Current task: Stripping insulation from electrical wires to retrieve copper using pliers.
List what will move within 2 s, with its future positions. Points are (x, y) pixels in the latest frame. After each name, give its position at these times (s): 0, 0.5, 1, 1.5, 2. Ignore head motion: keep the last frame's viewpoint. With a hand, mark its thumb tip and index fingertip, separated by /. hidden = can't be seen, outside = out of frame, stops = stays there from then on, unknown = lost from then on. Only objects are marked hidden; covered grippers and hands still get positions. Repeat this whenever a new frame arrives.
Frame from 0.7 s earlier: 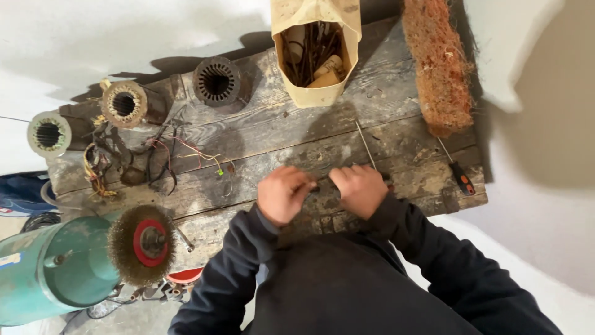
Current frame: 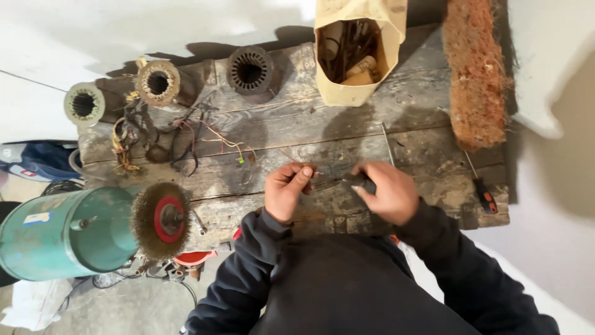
dark-handled stripping tool: (360, 182) (344, 192) (354, 197) (356, 186) (317, 218)
short thin piece of electrical wire: (316, 174) (316, 187) (291, 185) (244, 188) (289, 215)
left hand: (307, 170)/(312, 170) (307, 183)/(311, 187) (283, 183)/(289, 184) (234, 190)/(240, 190) (286, 218)/(286, 213)
right hand: (354, 188)/(357, 171) (326, 201)/(331, 193) (340, 206)/(345, 194) (343, 195)/(347, 177) (295, 222)/(297, 212)

